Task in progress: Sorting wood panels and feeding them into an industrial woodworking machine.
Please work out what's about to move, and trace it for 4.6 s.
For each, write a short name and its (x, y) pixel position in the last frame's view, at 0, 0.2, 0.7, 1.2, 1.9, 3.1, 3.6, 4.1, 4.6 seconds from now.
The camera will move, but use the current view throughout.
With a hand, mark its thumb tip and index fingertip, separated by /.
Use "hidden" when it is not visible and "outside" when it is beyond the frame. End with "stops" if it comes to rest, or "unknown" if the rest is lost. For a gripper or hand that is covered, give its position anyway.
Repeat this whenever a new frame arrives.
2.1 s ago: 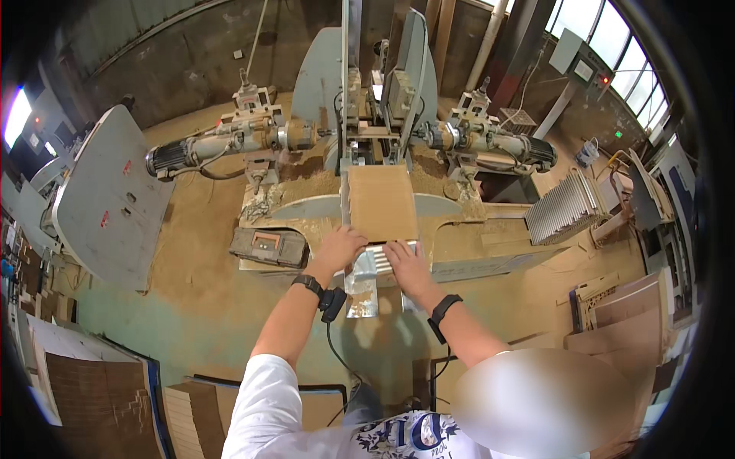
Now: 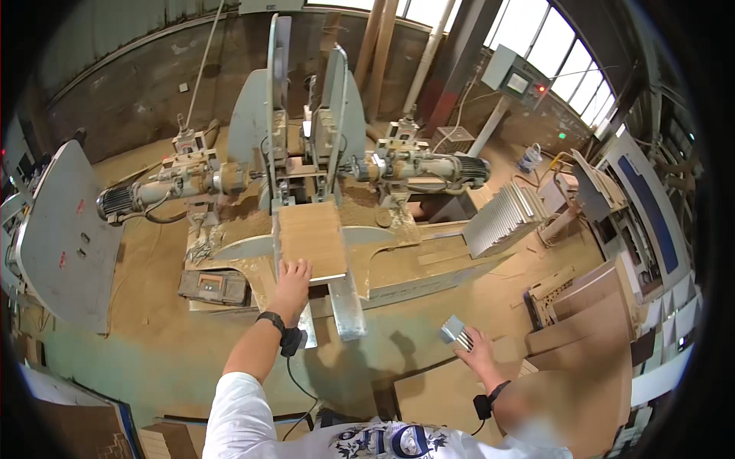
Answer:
ribbed metal block: (458, 335) (450, 328) (358, 230) (302, 212) (304, 207) stops
bundle of wood panels with notched ends: (311, 242) (313, 239) (312, 242) (305, 263) (316, 290) (315, 275) stops
left hand: (303, 282)/(307, 265) (307, 274)/(309, 260) (310, 284)/(308, 270) (310, 300)/(311, 306) (323, 332)/(326, 340) (318, 296)/(324, 304) (314, 311)/(319, 314) (304, 315)/(309, 313) (312, 303)/(321, 303)
right hand: (455, 355)/(458, 333) (446, 341)/(456, 320) (352, 240)/(347, 225) (296, 227)/(297, 213) (304, 226)/(295, 206) (304, 260)/(292, 235) (337, 311)/(307, 297) (333, 306)/(305, 292) (306, 251)/(298, 225)

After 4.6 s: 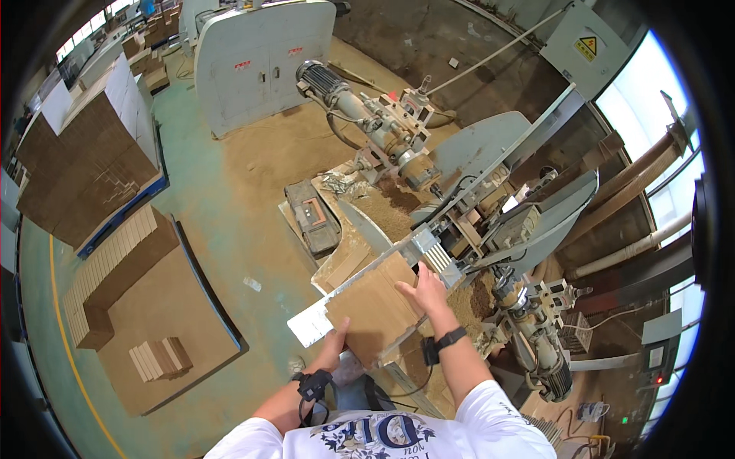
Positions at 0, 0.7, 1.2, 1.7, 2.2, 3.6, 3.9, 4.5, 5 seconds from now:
bundle of wood panels with notched ends: (377, 308) (384, 289) (384, 291) (394, 328) (385, 325) (149, 337) (162, 341) (154, 346) (149, 345)
left hand: (348, 320)/(353, 325) (363, 325)/(350, 304) (365, 326)/(350, 305) (375, 336)/(390, 334) (369, 330)/(383, 327) (151, 345)/(153, 346) (160, 346)/(160, 347) (156, 353)/(154, 351) (156, 355)/(158, 351)
right hand: (395, 286)/(416, 263) (407, 289)/(431, 264) (404, 292)/(425, 266) (416, 305)/(431, 284) (408, 300)/(421, 284) (182, 336)/(180, 340) (193, 347)/(190, 352) (180, 347)/(178, 354) (167, 342)/(171, 352)

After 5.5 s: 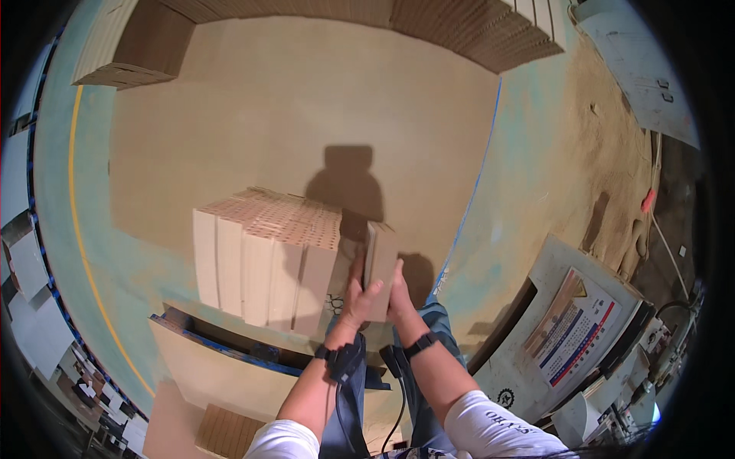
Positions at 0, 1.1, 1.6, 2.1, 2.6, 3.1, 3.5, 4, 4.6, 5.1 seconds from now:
bundle of wood panels with notched ends: (378, 271) (368, 313) stops
left hand: (381, 285)/(366, 253) (339, 413)/(346, 412) outside/(482, 458) outside outside outside outside outside outside outside
right hand: (399, 260)/(375, 256) (476, 334)/(458, 325) outside outside outside outside outside outside outside outside

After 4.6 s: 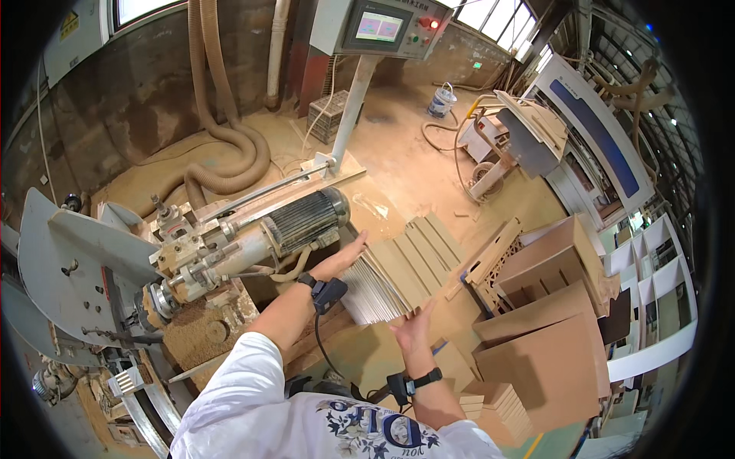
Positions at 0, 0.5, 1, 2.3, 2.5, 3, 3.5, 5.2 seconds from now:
stack of white-edged wood panels: (378, 285) (377, 288) (366, 287) (135, 254) (13, 267) hidden hidden (13, 234)
left hand: (362, 236)/(363, 243) (363, 250)/(365, 260) (334, 265)/(340, 269) (161, 264)/(166, 242) (32, 279)/(47, 250) unknown
right hand: (430, 299)/(406, 298) (408, 305)/(390, 298) (427, 306)/(409, 302) (186, 293)/(81, 248) unknown

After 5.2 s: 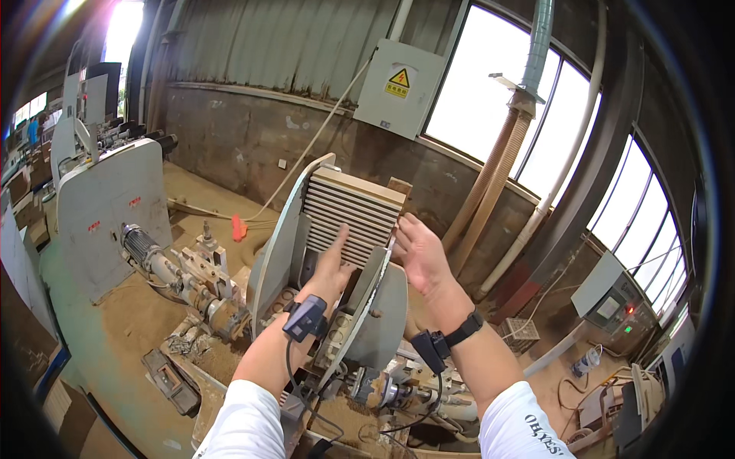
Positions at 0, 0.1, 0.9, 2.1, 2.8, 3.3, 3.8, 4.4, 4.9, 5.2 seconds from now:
stack of white-edged wood panels: (351, 217) (354, 217) (348, 243) (345, 243) (338, 251) (336, 266) (332, 282) (323, 307) (318, 314) (324, 314)
left hand: (348, 232)/(350, 231) (357, 239)/(349, 236) (334, 256)/(340, 259) (331, 256)/(333, 263) (327, 263)/(329, 268) (322, 280)/(325, 284) (315, 306)/(315, 308) (308, 324)/(314, 323) (305, 330)/(308, 330) (306, 336)/(310, 336)
right hand: (401, 225)/(396, 213) (408, 229)/(403, 222) (380, 245)/(391, 219) (390, 246)/(395, 230) (364, 264)/(364, 242) (374, 257)/(375, 246) (360, 258)/(368, 257) (409, 244)/(405, 240) (408, 283)/(403, 284) (437, 316)/(433, 314)

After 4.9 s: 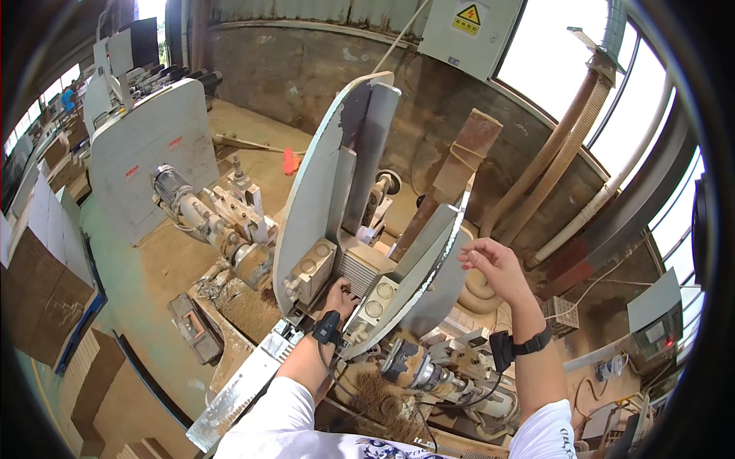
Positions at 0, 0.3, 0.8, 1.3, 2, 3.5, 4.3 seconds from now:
ribbed metal block: (287, 336) (287, 336) (287, 336) hidden hidden (296, 357) hidden
left hand: (347, 281)/(351, 280) (347, 288)/(351, 288) (357, 287)/(357, 285) (341, 322)/(347, 313) (338, 322)/(341, 317) (295, 379)/(322, 354) (414, 446)/(426, 436)
right hand: (475, 254)/(469, 252) (501, 301)/(496, 296) (510, 329)/(505, 327) (528, 365)/(524, 360) (524, 380)/(520, 374) (501, 396)/(498, 390) (613, 456)/(613, 451)

